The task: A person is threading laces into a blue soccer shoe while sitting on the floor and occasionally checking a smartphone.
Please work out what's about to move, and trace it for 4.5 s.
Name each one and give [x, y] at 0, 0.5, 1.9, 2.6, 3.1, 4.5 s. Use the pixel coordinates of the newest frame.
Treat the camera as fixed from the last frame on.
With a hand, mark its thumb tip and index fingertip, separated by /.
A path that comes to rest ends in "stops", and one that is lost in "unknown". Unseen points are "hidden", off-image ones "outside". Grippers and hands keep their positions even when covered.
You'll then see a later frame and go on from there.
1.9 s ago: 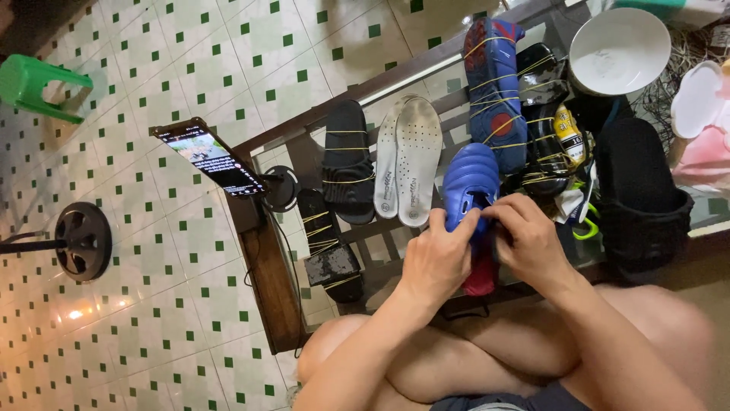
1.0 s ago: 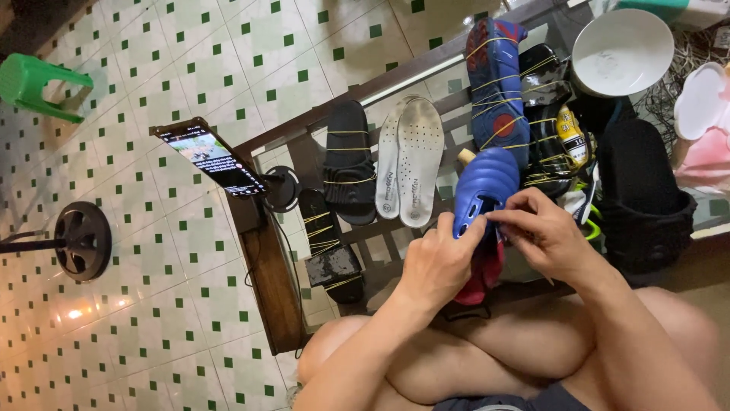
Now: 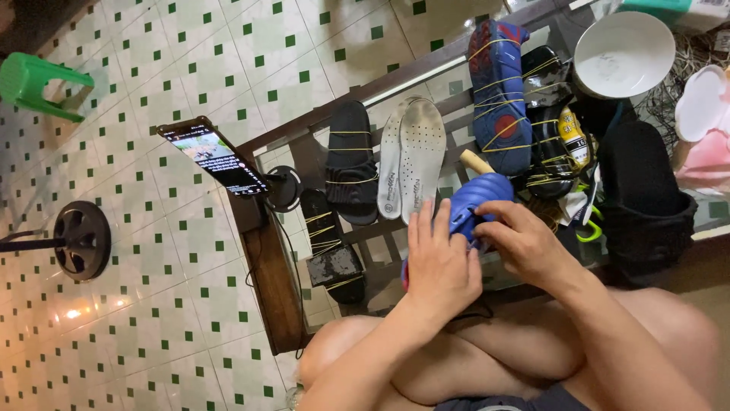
blue soccer shoe with red lining: [465, 228] [466, 233] [470, 232] [456, 221] [449, 216] [474, 221]
black shoelace: [470, 220] [472, 229] [482, 226] [535, 221] [500, 203] [500, 203]
left hand: [474, 252]/[457, 248] [473, 257]/[461, 254] [477, 261]/[465, 260] [441, 241]/[434, 248] [450, 242]/[442, 247] [453, 252]/[444, 236]
right hand: [484, 229]/[477, 232] [485, 241]/[481, 243] [499, 228]/[490, 224] [665, 167]/[629, 229] [493, 243]/[503, 218] [505, 236]/[496, 215]

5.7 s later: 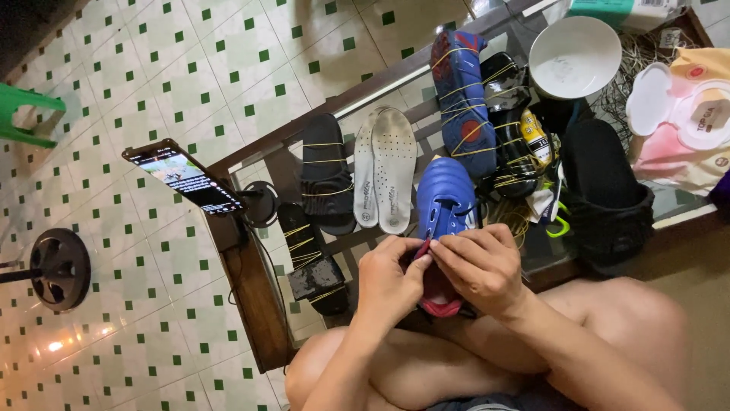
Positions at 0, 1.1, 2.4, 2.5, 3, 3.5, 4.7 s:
black shoelace: [443, 237] [445, 230] [439, 232] [439, 231] [432, 230] [430, 231] [428, 236]
left hand: [428, 256]/[426, 244] [257, 218]/[207, 213] [425, 261]/[426, 243] [435, 267]/[439, 249] [427, 254]/[420, 244] [420, 251]/[419, 245] [421, 254]/[420, 247]

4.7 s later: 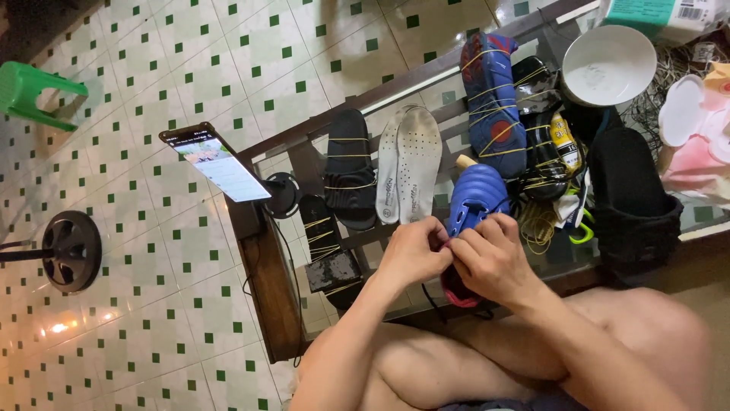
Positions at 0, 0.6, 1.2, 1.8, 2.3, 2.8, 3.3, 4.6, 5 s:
blue soccer shoe with red lining: [474, 231] [474, 231] [472, 252] [464, 269] [465, 277] [452, 245] [462, 249] [447, 243] [464, 248]
black shoelace: [454, 234] [456, 235] [463, 246] [465, 260] [477, 282] [460, 240] [461, 244] [509, 235] [459, 247]
left hand: [446, 252]/[445, 245] [447, 252]/[445, 246] [444, 257]/[440, 252] [435, 262]/[433, 255] [434, 265]/[432, 263] [433, 260]/[431, 253] [445, 269]/[442, 260] [420, 251]/[416, 244] [447, 266]/[445, 259]
right hand: [452, 245]/[458, 248] [456, 243]/[467, 252] [474, 255]/[479, 274] [501, 276]/[487, 292] [534, 308]/[526, 339] [471, 275]/[467, 236] [459, 261]/[454, 264] [593, 223]/[602, 171] [464, 254]/[463, 259]

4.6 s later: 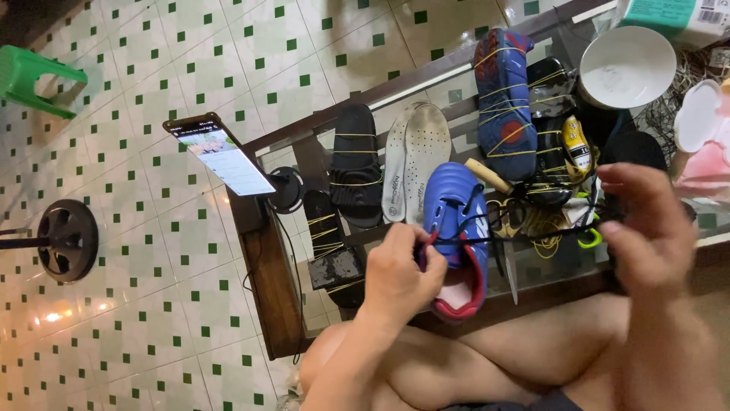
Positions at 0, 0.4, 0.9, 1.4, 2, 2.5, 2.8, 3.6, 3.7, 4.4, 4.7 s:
blue soccer shoe with red lining: [456, 242] [473, 248] [454, 232] [443, 230] [443, 230] [447, 228] [454, 233] [452, 237] [452, 236] [451, 229] [454, 234]
black shoelace: [519, 235] [468, 247] [491, 256] [469, 237] [475, 234] [486, 248] [486, 263] [480, 210] stops
left hand: [428, 249]/[425, 242] [456, 265]/[454, 258] [437, 251]/[431, 239] [277, 173]/[205, 179] [272, 173]/[217, 168] [467, 264]/[467, 235] [458, 262]/[455, 236] [442, 230]/[432, 220] [442, 227]/[429, 219] [430, 229]/[428, 212] [451, 269]/[442, 240]
right hand: [607, 226]/[618, 173] [474, 253]/[472, 259] [539, 264]/[543, 272] [503, 240]/[503, 248] [509, 234]/[509, 243] [526, 252]/[527, 255] [541, 275]/[541, 277] [512, 215]/[522, 184] [489, 232]/[492, 205] [478, 241]/[469, 219] [477, 243]/[472, 226]

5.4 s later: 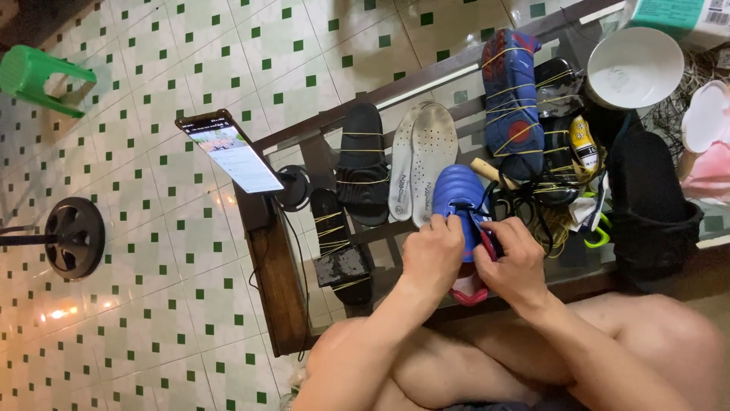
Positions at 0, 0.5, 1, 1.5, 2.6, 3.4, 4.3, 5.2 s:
blue soccer shoe with red lining: [462, 232] [465, 230] [479, 220] [541, 180] [497, 213] [479, 222] [471, 228] [459, 232]
black shoelace: [488, 208] [492, 237] [424, 214] [435, 236] [387, 249] [387, 249] [454, 231] [479, 224]
left hand: [442, 230]/[448, 234] [487, 247]/[486, 244] [352, 223]/[363, 219] [364, 226]/[379, 241] [475, 246]/[478, 210] [465, 226]/[458, 218] [452, 235]/[443, 237] [451, 235]/[448, 244]
right hand: [483, 242]/[481, 227] [491, 245]/[483, 229] [512, 236]/[497, 211] [567, 211]/[576, 174] [517, 236]/[503, 224] [497, 242]/[482, 233] [486, 251]/[472, 243] [458, 258]/[465, 246]

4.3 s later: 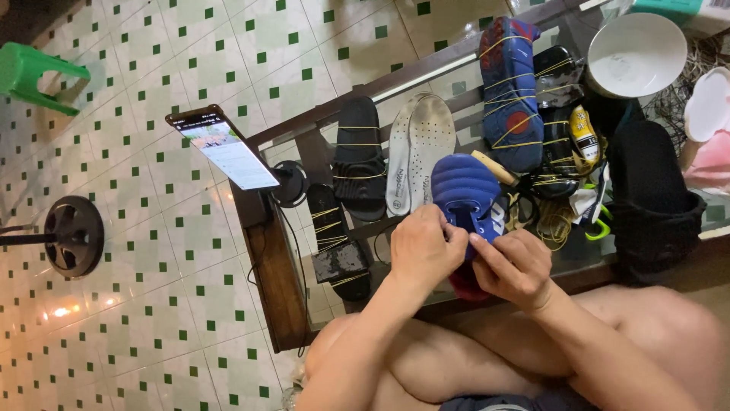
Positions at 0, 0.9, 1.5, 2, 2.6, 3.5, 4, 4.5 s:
blue soccer shoe with red lining: [469, 223] [456, 226] [466, 221] [471, 221] [474, 226] [479, 225] [474, 234] [495, 267]
black shoelace: [452, 226] [477, 219] [492, 210] [491, 212] [492, 217] [488, 227] [564, 222] [537, 203]
left hand: [449, 230]/[440, 232] [449, 229]/[445, 239] [474, 269]/[456, 226] [466, 241]/[465, 236] [471, 249]/[469, 231] [466, 247]/[469, 231] [442, 244]/[449, 220] [450, 252]/[467, 235]
right hand: [484, 246]/[469, 238] [455, 253]/[463, 241] [483, 225]/[472, 228] [472, 228]/[469, 216] [477, 232]/[468, 224] [483, 250]/[477, 223] [695, 153]/[635, 160] outside/[722, 115]

